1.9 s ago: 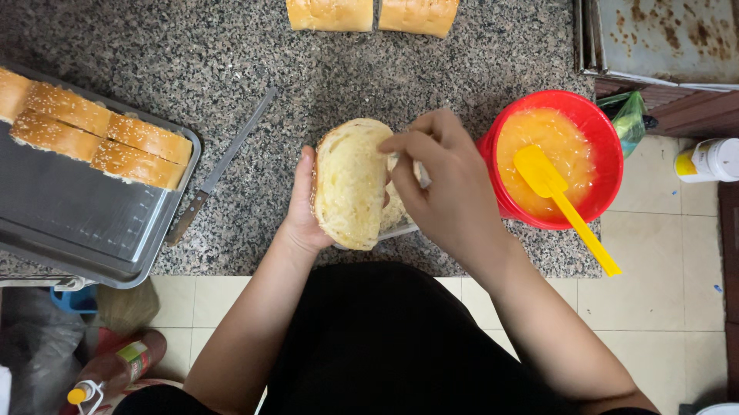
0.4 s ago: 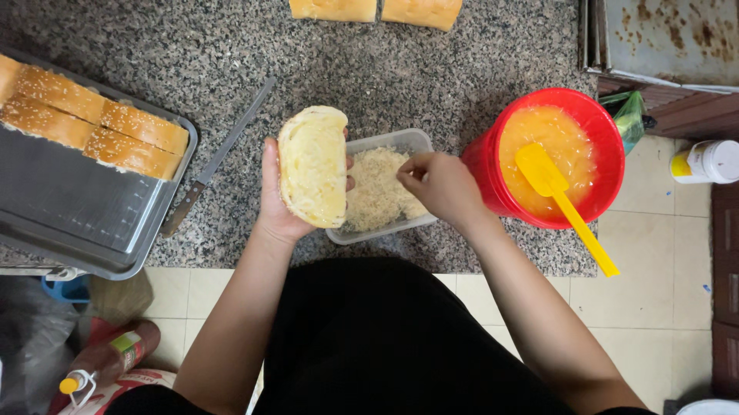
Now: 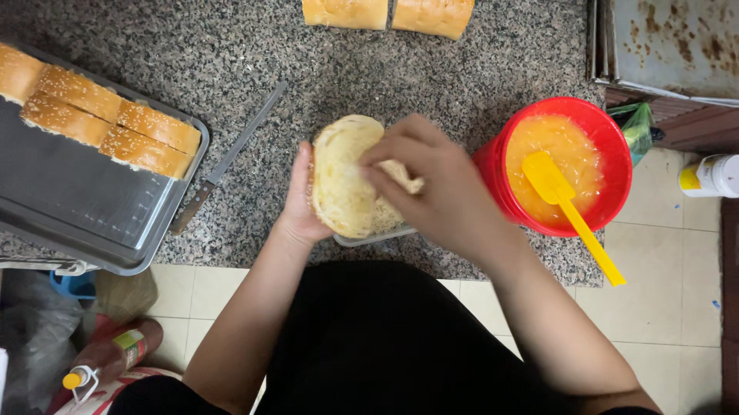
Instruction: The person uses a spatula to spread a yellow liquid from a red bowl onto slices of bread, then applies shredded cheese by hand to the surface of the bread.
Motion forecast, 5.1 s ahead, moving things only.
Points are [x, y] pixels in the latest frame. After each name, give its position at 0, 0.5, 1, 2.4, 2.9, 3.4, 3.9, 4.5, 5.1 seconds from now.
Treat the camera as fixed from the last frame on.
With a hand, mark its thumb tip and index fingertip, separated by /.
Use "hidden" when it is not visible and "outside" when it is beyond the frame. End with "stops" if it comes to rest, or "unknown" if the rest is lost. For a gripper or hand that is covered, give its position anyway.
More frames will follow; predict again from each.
sesame bread slice: [349, 178] [356, 182] [352, 182] [347, 177] [358, 178] [259, 174] [100, 175] outside outside
left hand: [296, 139]/[359, 134] [311, 144]/[369, 141] [308, 144]/[368, 141] [298, 138]/[367, 136] [303, 133]/[376, 131] [213, 158]/[271, 136] [66, 172]/[112, 147] outside outside
right hand: [369, 179]/[368, 167] [364, 165]/[356, 157] [376, 179]/[351, 162] [482, 163]/[478, 150] [530, 169]/[529, 159] [414, 196]/[409, 182] [267, 186]/[265, 181] [140, 164]/[134, 151] [102, 157]/[96, 144]

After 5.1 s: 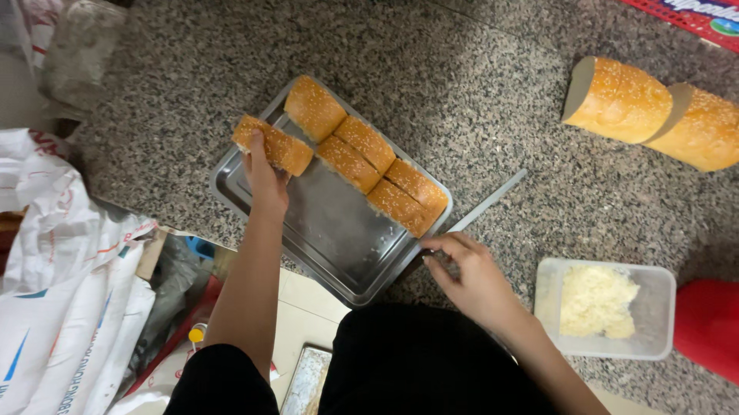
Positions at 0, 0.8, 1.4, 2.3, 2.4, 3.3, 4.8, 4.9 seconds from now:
sesame bread slice: [274, 146] [385, 233] [384, 232] [393, 238] [393, 237] [354, 215] stops
sesame bread slice: [585, 92] [585, 92] [585, 92] [585, 92] [585, 92] [585, 92] [606, 87] [604, 84]
left hand: [256, 132]/[256, 134] [380, 235]/[354, 226] [387, 231]/[356, 226] [406, 253]/[372, 214] [406, 252]/[372, 214] [636, 349]/[674, 338] [633, 99]/[603, 80] [630, 95]/[598, 69]
right hand: [428, 262]/[422, 246] [442, 308]/[440, 288] [453, 335]/[451, 309] [418, 279]/[420, 259] [421, 279]/[425, 260] [666, 382]/[683, 344] [715, 345]/[711, 334] [724, 347]/[721, 335]

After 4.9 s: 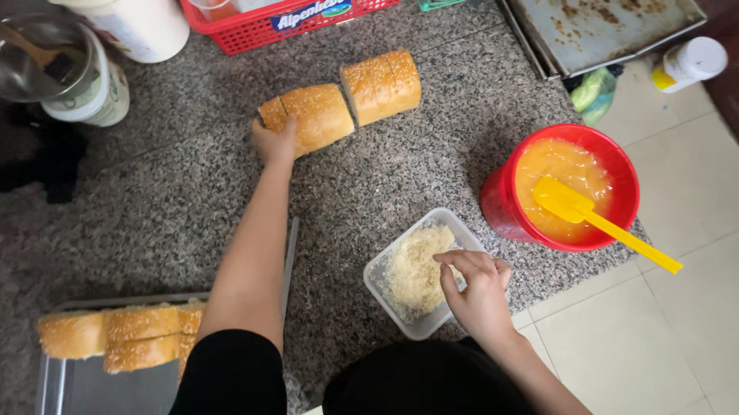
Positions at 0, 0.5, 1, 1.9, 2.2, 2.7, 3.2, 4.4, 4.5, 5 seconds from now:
sesame bread slice: [275, 119] [264, 135] [266, 198] [310, 229] [280, 257] [296, 254] [412, 232] [478, 244] stops
yellow spatula: [587, 214] [587, 214] [587, 214] [587, 214] [587, 214] [587, 214] [587, 214] [583, 180] stops
clear plastic container of shredded cheese: [425, 273] [425, 273] [425, 273] [425, 273] [425, 273] [433, 285] [424, 349] stops
left hand: [292, 116]/[257, 116] [253, 138]/[245, 128] [246, 215]/[257, 201] [286, 268]/[256, 246] [243, 255]/[279, 234] [259, 256]/[291, 227] [382, 229]/[411, 205] [450, 233]/[477, 215] stops
right hand: [444, 270]/[438, 261] [430, 284]/[426, 275] [386, 312]/[378, 298] [321, 254]/[325, 213] [284, 270]/[298, 236] [407, 251]/[426, 220] [495, 316]/[489, 299] [652, 211]/[649, 189] [641, 207]/[641, 187] [650, 212]/[648, 192]

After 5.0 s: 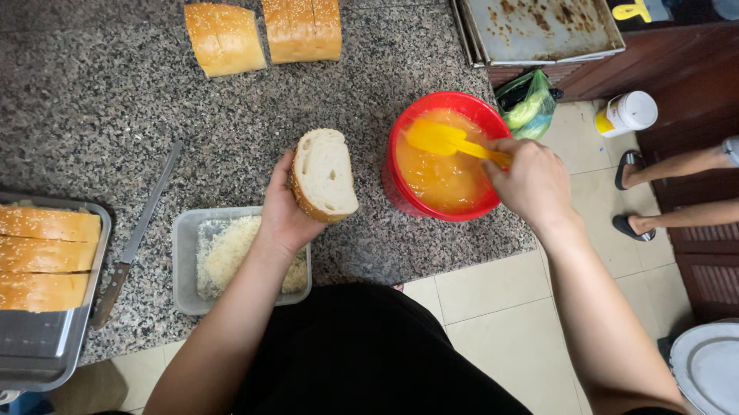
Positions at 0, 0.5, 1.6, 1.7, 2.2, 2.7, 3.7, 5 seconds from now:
sesame bread slice: [324, 175] [324, 176] [330, 180] [333, 178] [340, 178] [357, 169] [347, 169] [364, 191]
yellow spatula: [461, 145] [463, 146] [458, 149] [453, 148] [484, 144] [423, 175] [438, 160] [457, 131]
left hand: [289, 152]/[325, 143] [290, 155]/[326, 144] [298, 156]/[332, 148] [300, 156]/[335, 148] [308, 152]/[348, 144] [320, 143]/[365, 130] [310, 141]/[355, 127] [338, 150]/[382, 152]
right hand: [486, 164]/[491, 148] [486, 167]/[493, 150] [475, 169]/[484, 154] [467, 167]/[475, 150] [497, 186]/[503, 168] [468, 204]/[448, 187] [472, 175]/[467, 165] [501, 138]/[493, 125]

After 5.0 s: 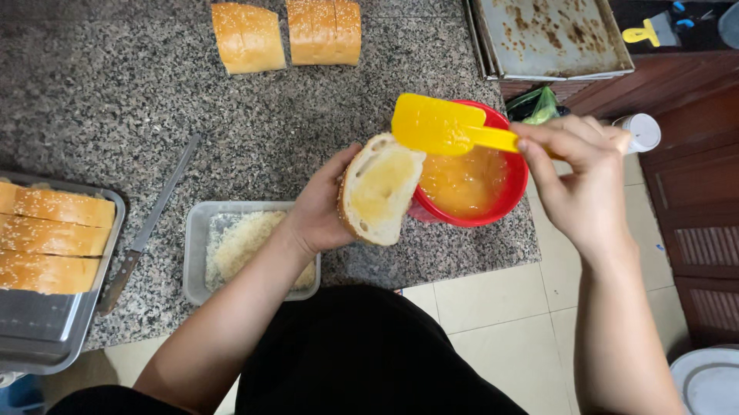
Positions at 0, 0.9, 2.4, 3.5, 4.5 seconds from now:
sesame bread slice: [380, 189] [387, 192] [385, 192] [381, 186] [392, 164]
yellow spatula: [473, 135] [483, 149] [486, 140] [529, 132] [450, 189]
left hand: [356, 147]/[400, 152] [363, 153]/[404, 154] [364, 151]/[407, 161] [357, 146]/[398, 148] [359, 135]/[399, 124]
right hand: [521, 142]/[514, 129] [526, 160]/[523, 144] [531, 146]/[525, 135] [566, 155]/[565, 140] [473, 217]/[474, 198]

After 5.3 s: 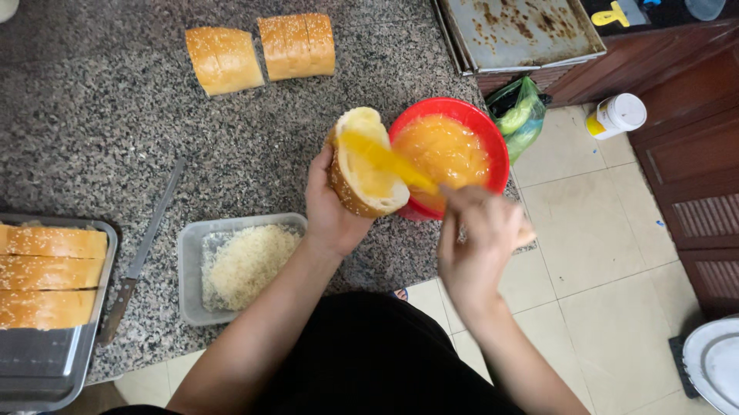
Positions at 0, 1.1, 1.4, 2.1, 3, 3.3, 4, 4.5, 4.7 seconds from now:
sesame bread slice: [368, 163] [341, 149] [335, 145] [349, 153] [363, 170] [336, 158] [353, 164] [349, 178] [353, 177]
yellow spatula: [406, 172] [412, 194] [418, 218] [422, 193] [441, 160] [438, 212] [431, 193] [428, 177] [454, 145]
left hand: [326, 146]/[362, 125] [301, 132]/[340, 109] [292, 129]/[332, 109] [309, 131]/[350, 115] [335, 134]/[377, 129] [314, 126]/[360, 122] [327, 131]/[368, 127] [325, 143]/[368, 138] [327, 144]/[368, 139]
right hand: [450, 206]/[445, 193] [467, 226]/[459, 210] [475, 240]/[456, 223] [475, 217]/[459, 203] [492, 187]/[479, 176] [496, 223]/[475, 214] [459, 213]/[457, 194] [464, 190]/[457, 177] [486, 161]/[481, 146]

